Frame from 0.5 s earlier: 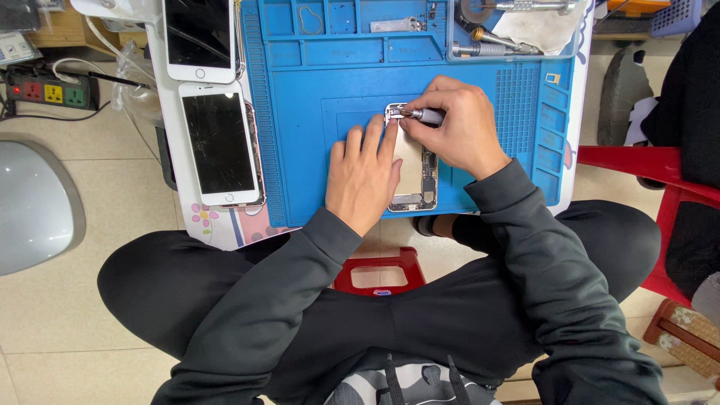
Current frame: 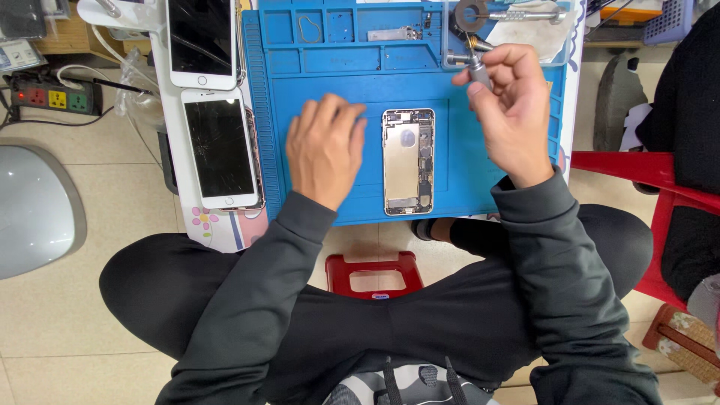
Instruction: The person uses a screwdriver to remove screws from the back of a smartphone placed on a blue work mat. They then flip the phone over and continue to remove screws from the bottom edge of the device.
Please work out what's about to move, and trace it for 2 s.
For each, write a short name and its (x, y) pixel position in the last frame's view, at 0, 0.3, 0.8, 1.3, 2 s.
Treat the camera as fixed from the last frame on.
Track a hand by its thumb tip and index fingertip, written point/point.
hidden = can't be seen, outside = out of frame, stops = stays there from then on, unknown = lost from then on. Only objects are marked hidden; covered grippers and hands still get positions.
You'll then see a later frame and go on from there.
silver precision screwdriver: (477, 71) (505, 68) (505, 91) (505, 86) (473, 133)
left hand: (361, 118)/(360, 112) (358, 105)/(356, 102) (351, 105)/(350, 112) (357, 102)/(357, 115) (391, 136)/(409, 133)
right hand: (475, 85)/(485, 65) (513, 71)/(504, 56) (490, 94)/(494, 84) (488, 83)/(484, 86) (445, 136)/(445, 126)

